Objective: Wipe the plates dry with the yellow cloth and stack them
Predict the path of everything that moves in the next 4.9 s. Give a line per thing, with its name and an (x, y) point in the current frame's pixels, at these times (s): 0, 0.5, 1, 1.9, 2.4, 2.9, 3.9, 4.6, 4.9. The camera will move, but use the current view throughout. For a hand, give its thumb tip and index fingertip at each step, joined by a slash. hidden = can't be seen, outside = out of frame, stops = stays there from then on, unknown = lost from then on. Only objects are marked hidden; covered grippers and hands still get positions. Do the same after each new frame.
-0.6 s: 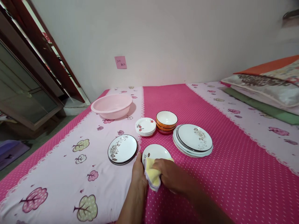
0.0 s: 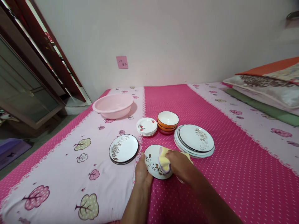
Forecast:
small white plate with brown floral pattern: (159, 162) (159, 163) (158, 159) (155, 159) (161, 150) (151, 150) (154, 154) (157, 154) (165, 160)
yellow cloth: (167, 160) (156, 152) (154, 169) (158, 162) (182, 155) (176, 143) (169, 148) (152, 159) (171, 147)
left hand: (145, 153)/(151, 151) (146, 153)/(151, 150) (146, 152)/(152, 152) (144, 150)/(150, 148) (152, 149)/(150, 142) (150, 153)/(143, 140) (151, 152)/(148, 142) (143, 150)/(151, 147) (150, 149)/(163, 145)
right hand: (172, 162)/(166, 164) (160, 159)/(150, 151) (160, 172)/(154, 175) (160, 172)/(150, 160) (174, 145)/(169, 140) (172, 139)/(173, 135) (168, 147)/(166, 143) (155, 166)/(145, 156) (173, 147)/(170, 141)

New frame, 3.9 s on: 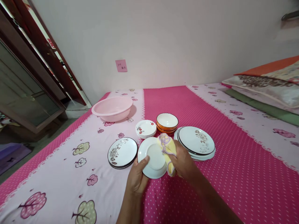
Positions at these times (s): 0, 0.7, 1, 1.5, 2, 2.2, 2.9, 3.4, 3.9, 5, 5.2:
small white plate with brown floral pattern: (153, 157) (156, 157) (165, 164) (150, 156) (164, 166) (158, 159) (160, 161) (150, 156) (147, 154) (148, 154) (156, 156)
yellow cloth: (168, 151) (151, 163) (171, 149) (152, 168) (167, 152) (175, 155) (155, 158) (172, 158) (148, 176) (158, 167) (148, 175)
left hand: (150, 155)/(147, 145) (142, 153)/(150, 150) (149, 152)/(162, 148) (135, 152)/(147, 147) (152, 153)/(164, 150) (142, 151)/(155, 146) (148, 152)/(156, 151) (132, 152)/(142, 143) (130, 152)/(144, 147) (131, 152)/(142, 145) (140, 152)/(153, 158)
right hand: (167, 150)/(166, 146) (154, 170)/(143, 159) (173, 150)/(169, 144) (162, 179)/(149, 174) (170, 152)/(166, 144) (173, 151)/(173, 149) (158, 163)/(150, 156) (170, 156)/(167, 154) (159, 181)/(148, 180) (163, 172)/(156, 169) (154, 181)/(146, 179)

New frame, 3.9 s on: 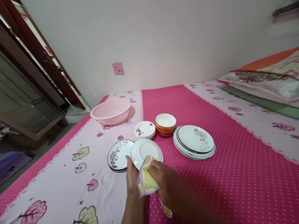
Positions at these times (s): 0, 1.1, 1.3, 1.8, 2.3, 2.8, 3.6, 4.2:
small white plate with brown floral pattern: (147, 156) (148, 156) (156, 157) (156, 161) (160, 160) (155, 156) (149, 155) (161, 163)
yellow cloth: (148, 179) (158, 168) (148, 177) (185, 144) (180, 162) (153, 164) (165, 165) (165, 147)
left hand: (130, 155)/(144, 149) (131, 154)/(141, 146) (140, 154)/(153, 159) (142, 159)/(144, 152) (147, 154)/(150, 147) (134, 154)/(149, 150) (131, 155)/(141, 146) (144, 154)/(155, 147)
right hand: (160, 182)/(149, 182) (163, 173)/(156, 171) (154, 183)/(146, 181) (182, 139)/(182, 135) (165, 152)/(159, 142) (155, 178)/(144, 169) (171, 170)/(157, 164) (167, 154)/(156, 144)

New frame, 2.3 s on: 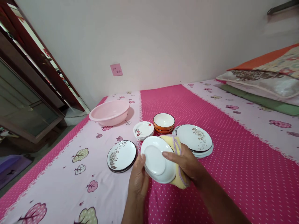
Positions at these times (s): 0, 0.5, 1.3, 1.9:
small white plate with brown floral pattern: (158, 159) (154, 156) (148, 155) (160, 162)
yellow cloth: (178, 161) (152, 164) (163, 164) (163, 147)
left hand: (145, 154)/(148, 147) (133, 155)/(148, 150) (130, 155)/(139, 146) (142, 154)/(153, 147)
right hand: (162, 151)/(157, 142) (154, 177)/(143, 169) (169, 169)/(156, 164) (165, 154)/(155, 144)

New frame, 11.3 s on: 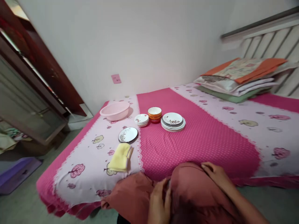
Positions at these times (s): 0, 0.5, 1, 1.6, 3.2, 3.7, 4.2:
left hand: (168, 189)/(168, 179) (115, 205)/(117, 197) (136, 174)/(133, 173) (143, 166)/(145, 163) (139, 145)/(139, 141) unknown
right hand: (201, 164)/(200, 166) outside/(133, 191) (148, 175)/(148, 176) (177, 148)/(171, 148) (179, 141)/(172, 142) (125, 219)/(120, 206) (140, 180)/(139, 165)

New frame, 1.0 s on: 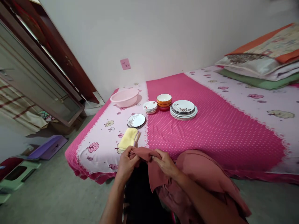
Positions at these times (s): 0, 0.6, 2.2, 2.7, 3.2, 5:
left hand: (142, 154)/(139, 153) (149, 148)/(151, 146) (146, 129)/(145, 126) unknown
right hand: (152, 156)/(152, 157) (184, 134)/(178, 135) (187, 127)/(179, 128) (131, 186)/(127, 176) (146, 159)/(145, 147) (217, 183)/(210, 184)

